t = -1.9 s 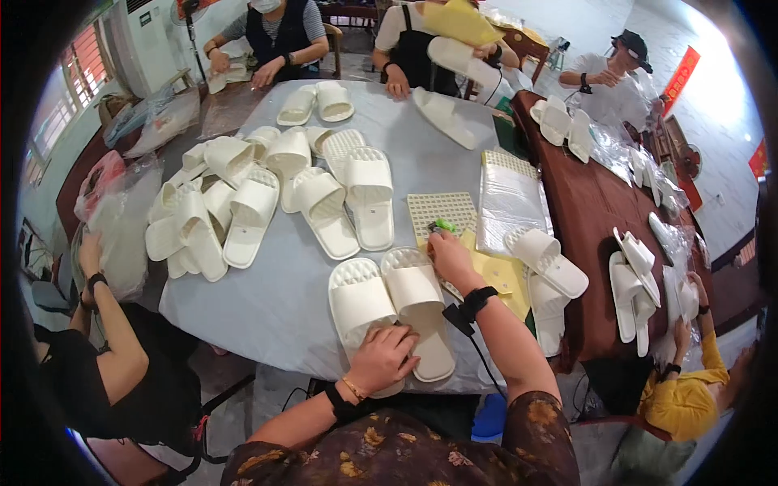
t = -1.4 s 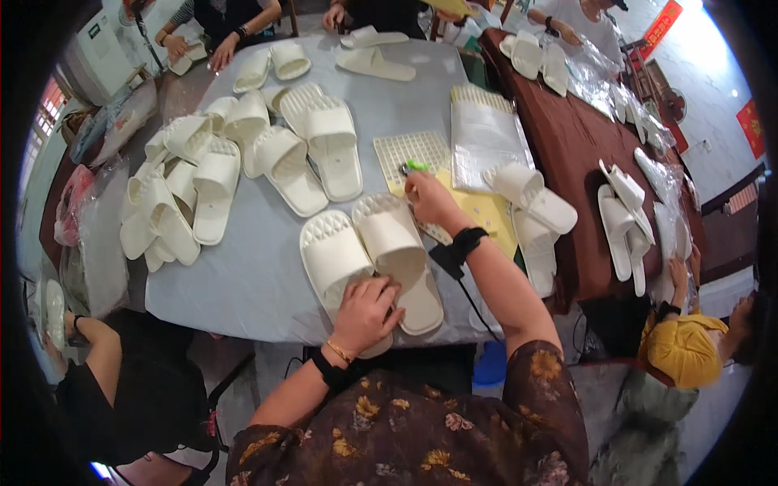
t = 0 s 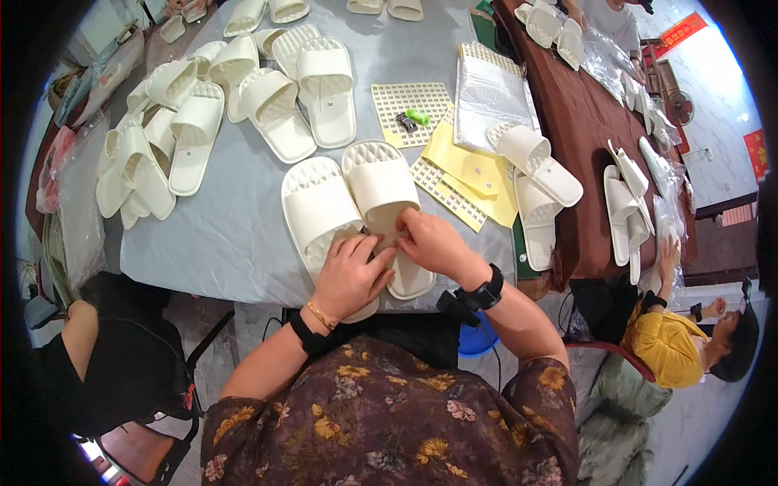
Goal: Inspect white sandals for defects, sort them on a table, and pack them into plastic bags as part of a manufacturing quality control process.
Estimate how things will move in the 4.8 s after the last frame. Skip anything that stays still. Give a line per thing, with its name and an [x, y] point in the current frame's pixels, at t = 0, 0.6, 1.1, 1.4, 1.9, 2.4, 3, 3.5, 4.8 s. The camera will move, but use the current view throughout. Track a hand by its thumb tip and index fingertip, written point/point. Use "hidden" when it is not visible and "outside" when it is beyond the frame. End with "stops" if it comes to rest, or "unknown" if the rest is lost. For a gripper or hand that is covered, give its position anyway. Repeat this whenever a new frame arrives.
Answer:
white slide sandal: [323, 225] [325, 224] [317, 224] [304, 230] [232, 163] [170, 53] [184, 112] stops
white slide sandal: [387, 209] [391, 216] [386, 222] [377, 229] [302, 180] [209, 63] [230, 94] stops
white slide sandal: [619, 213] [619, 213] [619, 213] [619, 213] [619, 213] [617, 209] [615, 198] [628, 234] [317, 236]
white slide sandal: [636, 241] [636, 241] [636, 241] [636, 241] [636, 241] [637, 261] [630, 230] hidden [372, 206]
left hand: [388, 273]/[393, 250] [382, 267]/[378, 246] [397, 249]/[364, 212] [382, 268]/[351, 229] [282, 219]/[252, 181] [187, 86]/[175, 68] [278, 238]/[268, 214] [303, 253]/[296, 229] [378, 270]/[380, 244]
right hand: [402, 236]/[403, 229] [437, 242]/[440, 232] [439, 242]/[440, 236] [437, 242]/[439, 236] [443, 239]/[444, 232] [638, 216]/[642, 217] [623, 207]/[627, 211] [638, 230]/[631, 226] [402, 239]/[398, 227]

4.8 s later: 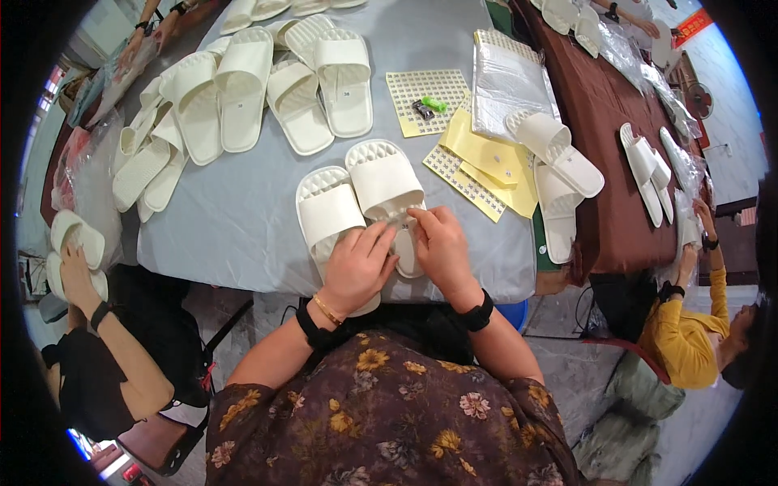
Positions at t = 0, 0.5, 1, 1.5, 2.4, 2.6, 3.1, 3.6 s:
left hand: [394, 259]/[396, 233] [368, 243]/[367, 228] [348, 237]/[345, 229] [376, 265]/[394, 246] [397, 265]/[401, 238] [397, 264]/[400, 237] [398, 264]/[401, 237] [391, 262]/[394, 238]
right hand: [419, 228]/[414, 215] [411, 223]/[407, 217] [409, 225]/[410, 221] [415, 228]/[416, 225] [408, 219]/[405, 219] [408, 221]/[406, 220] [409, 215]/[413, 206] [433, 206]/[439, 197]

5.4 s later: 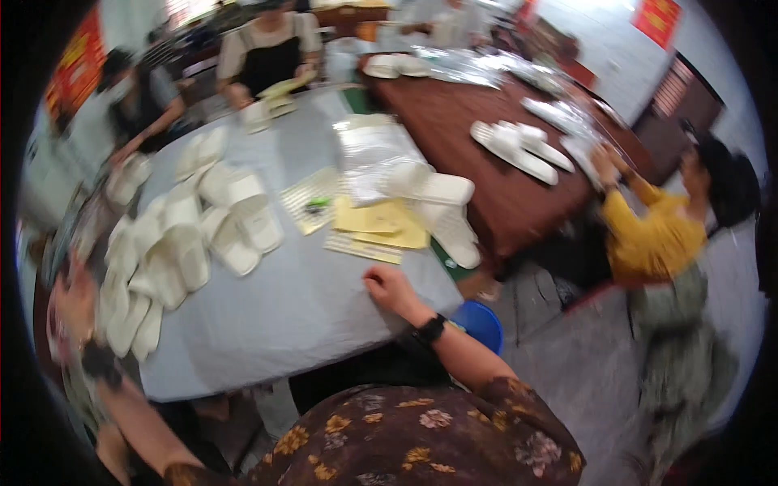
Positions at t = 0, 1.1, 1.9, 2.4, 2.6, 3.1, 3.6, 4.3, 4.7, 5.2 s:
white slide sandal: hidden hidden [551, 209] [551, 210] [541, 201] [532, 179] [529, 186] [527, 181] [528, 179] [343, 336]
white slide sandal: hidden hidden [555, 150] [555, 150] [555, 150] [555, 150] [520, 147] [508, 155] [502, 110] [246, 235]
left hand: [75, 264]/[87, 247] [278, 344]/[264, 333] [282, 340]/[275, 331] [286, 339]/[281, 332] [291, 338]/[288, 332] [297, 336]/[295, 331] [296, 334]/[294, 329] [303, 335]/[302, 331] [296, 334]/[292, 324] [321, 326]/[302, 295]
right hand: [377, 279]/[376, 276] [514, 148]/[531, 145] [514, 213]/[515, 203] [566, 206]/[565, 188] [552, 194]/[558, 188] [545, 174]/[546, 176] [550, 180]/[552, 180] [570, 165]/[575, 179] [568, 136]/[565, 148] [376, 243]/[373, 240]

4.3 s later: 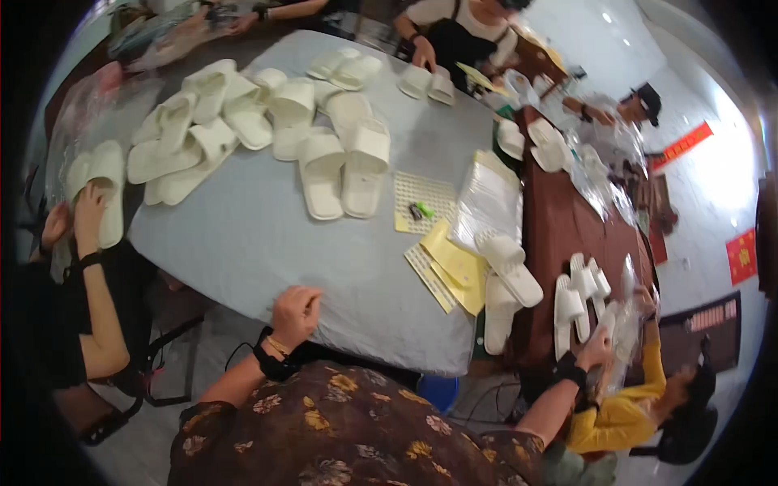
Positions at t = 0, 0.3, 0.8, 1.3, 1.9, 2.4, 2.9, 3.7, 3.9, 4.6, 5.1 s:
white slide sandal: [568, 312] [580, 324] [372, 342] [351, 325] [331, 263] [317, 268] [327, 268] [318, 265] stops
white slide sandal: [583, 298] [629, 300] [444, 275] [371, 275] [378, 258] [376, 266] [377, 269] [367, 267] stops
left hand: [325, 305]/[327, 301] [322, 302]/[325, 291] [356, 318]/[354, 276] [321, 307]/[321, 287] [341, 297]/[341, 272] [366, 329]/[369, 297] [348, 319]/[353, 297] [354, 321]/[361, 300] stops
right hand: [606, 327]/[600, 338] [630, 319]/[620, 324] [464, 299]/[463, 294] [379, 307]/[377, 299] [363, 277]/[366, 272] [387, 301]/[391, 286] [387, 310]/[395, 292] [446, 292]/[447, 284] [459, 285]/[460, 278] [471, 280]/[471, 276] [460, 278]/[461, 278]

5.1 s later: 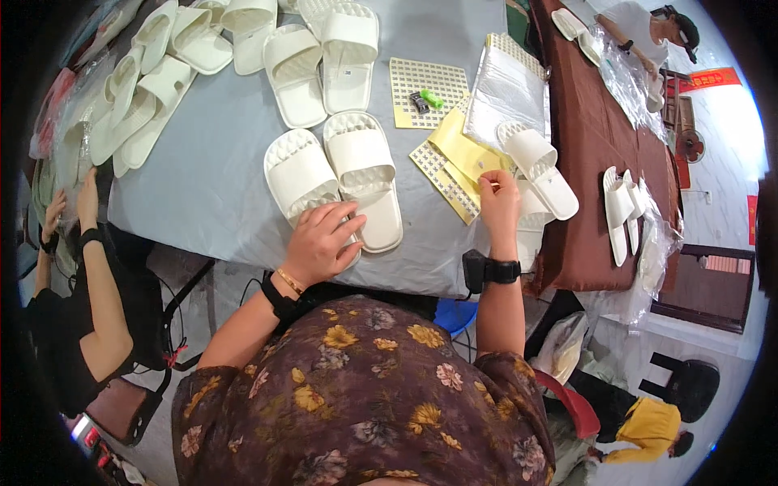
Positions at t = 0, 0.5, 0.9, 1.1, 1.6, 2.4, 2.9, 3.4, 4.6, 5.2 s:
white slide sandal: [304, 185] [302, 181] [300, 180] [300, 181] [300, 180] [301, 179] [303, 189] [300, 187] [273, 132] [241, 160]
white slide sandal: [363, 177] [362, 167] [361, 166] [362, 166] [363, 167] [361, 166] [365, 177] [362, 176] [309, 165] [305, 173]
right hand: [480, 181]/[481, 180] [379, 200]/[381, 197] [378, 196]/[380, 191] [380, 192]/[382, 188] [380, 197]/[385, 189] [377, 199]/[375, 195] [405, 202]/[402, 193] [408, 212]/[406, 204] [560, 209]/[566, 201] [599, 219]/[600, 224]

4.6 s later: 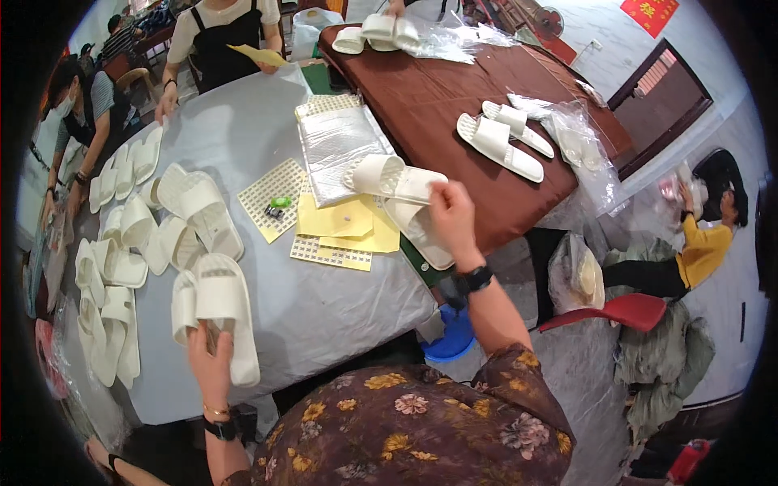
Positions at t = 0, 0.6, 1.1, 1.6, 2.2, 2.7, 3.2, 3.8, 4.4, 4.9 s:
white slide sandal: [186, 309] [184, 334] [112, 275] [132, 297] stops
white slide sandal: [225, 313] [223, 320] [145, 254] [153, 269] stops
white slide sandal: [497, 146] [498, 152] [475, 162] [481, 152] [502, 137] [305, 325] [259, 343] [246, 338] stops
white slide sandal: [515, 126] [515, 126] [515, 126] [506, 129] [517, 119] [283, 277] [264, 294] [263, 296] stops
left hand: [223, 336]/[205, 315] [235, 343]/[212, 329] [149, 296]/[134, 283] [219, 352]/[201, 336] [246, 359]/[229, 345] [292, 360]/[279, 338] [279, 360]/[236, 340] [289, 347]/[273, 326] [311, 340]/[300, 320] [312, 340]/[301, 321]
right hand: [434, 195]/[434, 185] [497, 163]/[502, 165] [494, 173]/[499, 168] [509, 146]/[519, 131] [524, 136]/[526, 133] [324, 298]/[328, 285] [315, 292]/[308, 273] [314, 310]/[308, 299] stops

